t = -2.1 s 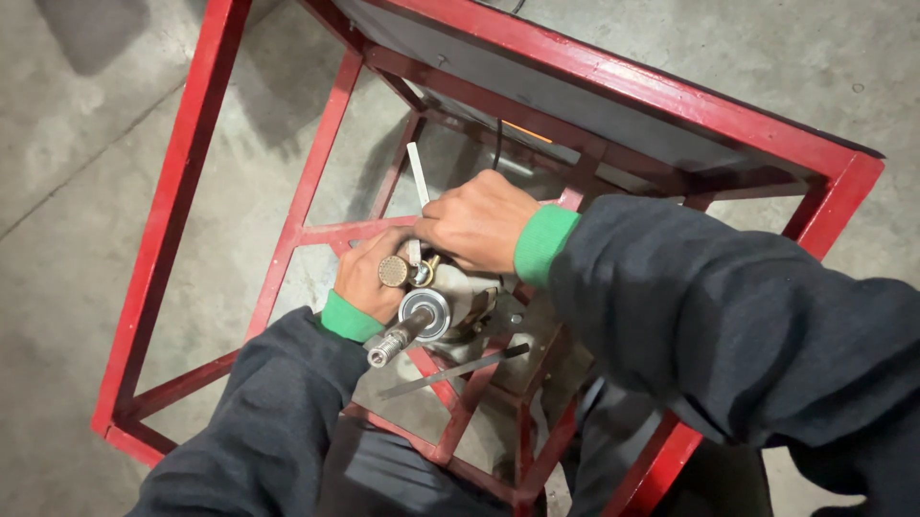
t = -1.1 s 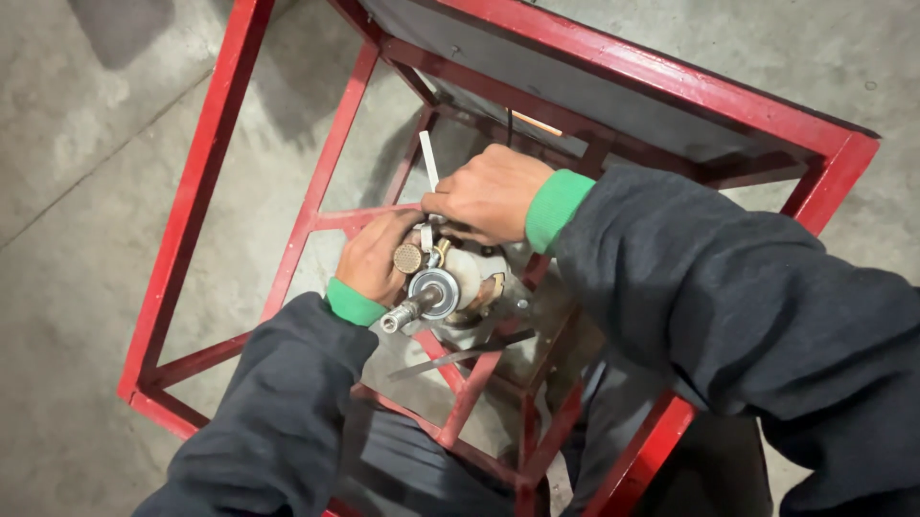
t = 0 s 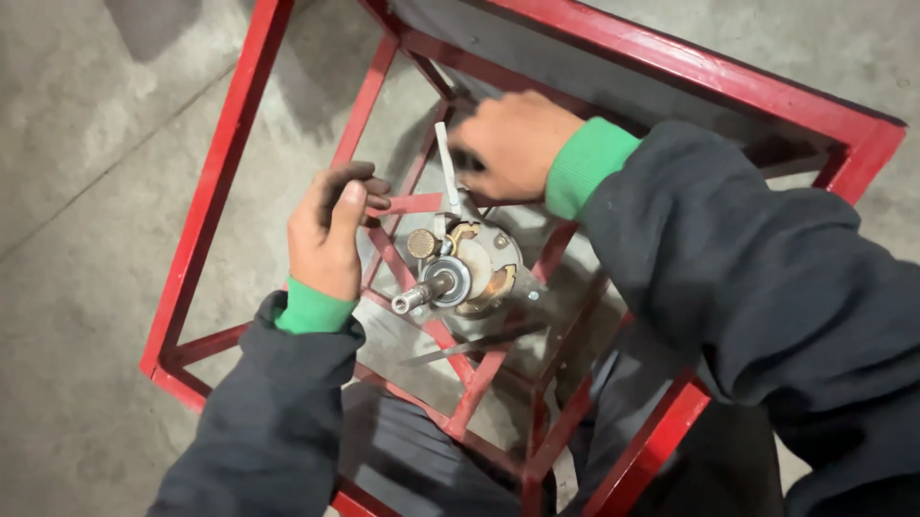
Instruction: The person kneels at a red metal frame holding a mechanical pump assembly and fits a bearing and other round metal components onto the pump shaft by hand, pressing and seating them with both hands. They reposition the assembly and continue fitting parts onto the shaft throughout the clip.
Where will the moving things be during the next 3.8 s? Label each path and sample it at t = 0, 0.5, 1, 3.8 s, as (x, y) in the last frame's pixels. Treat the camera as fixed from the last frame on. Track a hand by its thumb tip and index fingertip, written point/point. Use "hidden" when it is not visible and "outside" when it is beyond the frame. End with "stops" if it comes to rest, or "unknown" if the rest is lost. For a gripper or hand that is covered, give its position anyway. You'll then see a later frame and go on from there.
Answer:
left hand: (362, 195)/(371, 174) (433, 206)/(437, 160) (496, 193)/(463, 106) (452, 215)/(459, 178)

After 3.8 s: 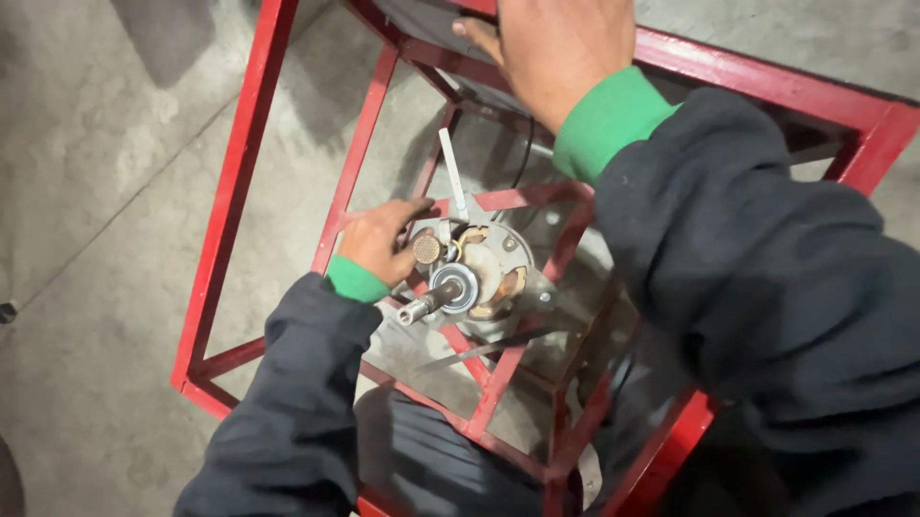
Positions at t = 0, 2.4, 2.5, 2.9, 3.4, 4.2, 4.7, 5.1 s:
metal pump assembly with shaft and bearing: (459, 284) (433, 289) (437, 292) (432, 274) stops
left hand: (423, 238)/(427, 202) (410, 346)/(380, 292) (410, 340)/(378, 287) (412, 392)/(391, 348) (414, 395)/(412, 372) (439, 343)/(434, 311) (441, 331)/(431, 316) (417, 372)/(405, 335)

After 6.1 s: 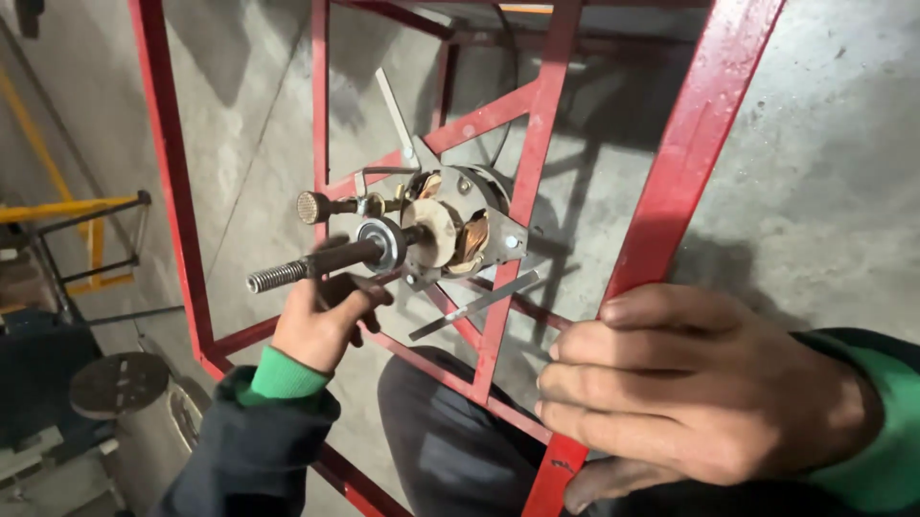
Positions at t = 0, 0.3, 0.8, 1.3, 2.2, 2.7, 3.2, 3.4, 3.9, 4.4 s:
metal pump assembly with shaft and bearing: (388, 243) (394, 239) (402, 238) (385, 245) (421, 215) (409, 215) (410, 214) (411, 213) (417, 208) (427, 203)
left hand: (370, 292)/(367, 256) (392, 349)/(394, 308) (342, 301)/(326, 255) (330, 282)/(357, 268) (383, 228)/(402, 212) (378, 226)/(394, 215) (378, 228)/(392, 215) (377, 229)/(392, 218) (377, 229)/(395, 210) (384, 217)/(406, 205)
right hand: (580, 480)/(549, 393) (583, 478)/(557, 395) (589, 494)/(571, 401) outside/(552, 421) (402, 228)/(406, 216) (390, 224)/(402, 216) (392, 222)/(403, 216) (394, 222)/(399, 213) (401, 207)/(408, 205) (399, 202)/(408, 193)

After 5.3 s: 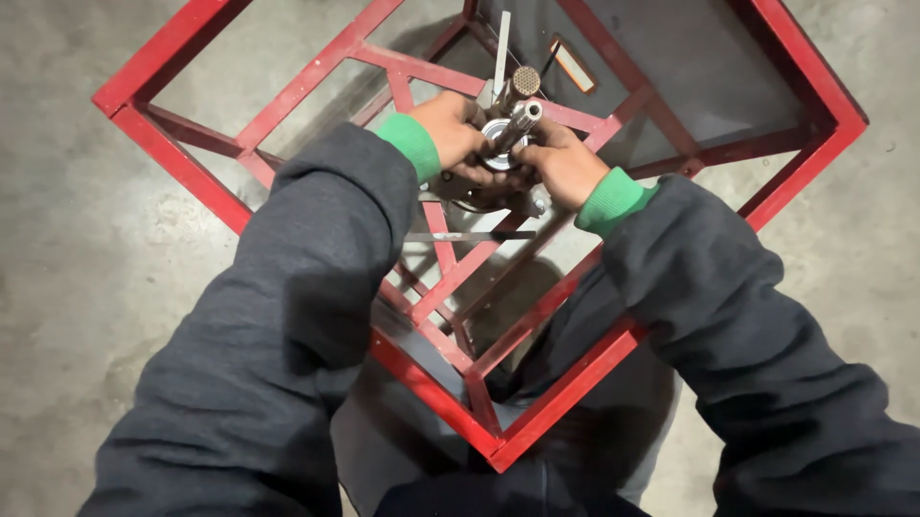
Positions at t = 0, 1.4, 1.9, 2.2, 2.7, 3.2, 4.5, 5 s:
right hand: (519, 149)/(502, 133) (522, 154)/(503, 134) (524, 155)/(509, 140) (524, 155)/(508, 143) (526, 149)/(508, 151) (522, 130)/(512, 137) (514, 139)/(510, 139) (514, 144)/(498, 132)

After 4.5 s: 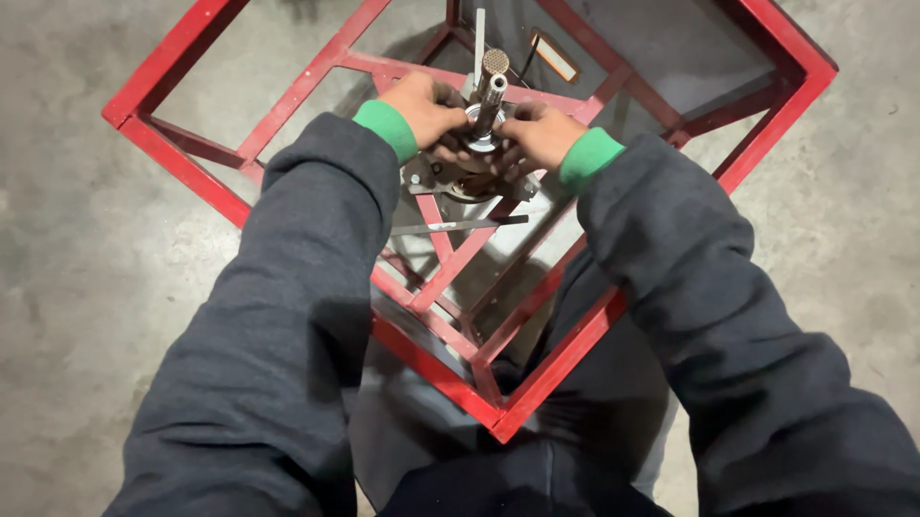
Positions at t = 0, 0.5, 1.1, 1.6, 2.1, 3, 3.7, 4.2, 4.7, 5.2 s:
left hand: (467, 115)/(471, 120) (467, 126)/(470, 132) (469, 103)/(469, 126) (462, 118)/(457, 133) (452, 82)/(458, 110) (445, 75)/(454, 111) (447, 74)/(453, 104) (455, 87)/(454, 98) (457, 91)/(455, 100) (459, 91)/(458, 125)
right hand: (501, 125)/(497, 128) (500, 130)/(484, 121) (501, 126)/(481, 113) (494, 127)/(479, 120) (500, 112)/(480, 121) (501, 100)/(476, 126) (504, 97)/(481, 127) (511, 96)/(485, 137) (519, 93)/(491, 140) (507, 101)/(480, 129)

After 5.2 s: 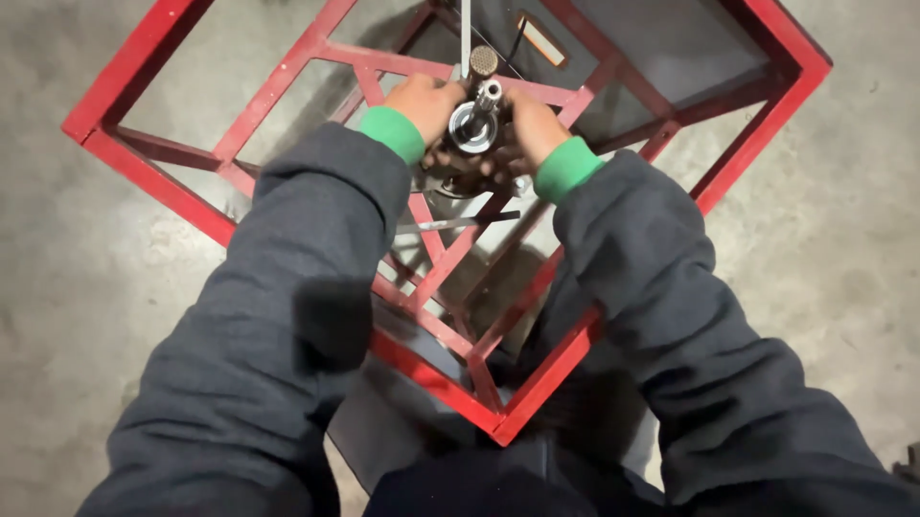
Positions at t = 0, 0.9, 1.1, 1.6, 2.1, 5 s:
metal pump assembly with shaft and bearing: (473, 129) (509, 148) (533, 132) stops
left hand: (459, 83)/(458, 119) (500, 175)/(474, 145) (538, 231)/(511, 208) (547, 115)/(593, 69) (528, 94)/(566, 68) (558, 7)/(473, 5)
right hand: (509, 93)/(480, 123) (699, 30)/(652, 41) (710, 20)/(663, 26) (730, 30)/(689, 27) (741, 95)/(730, 90) (806, 97)/(822, 99)

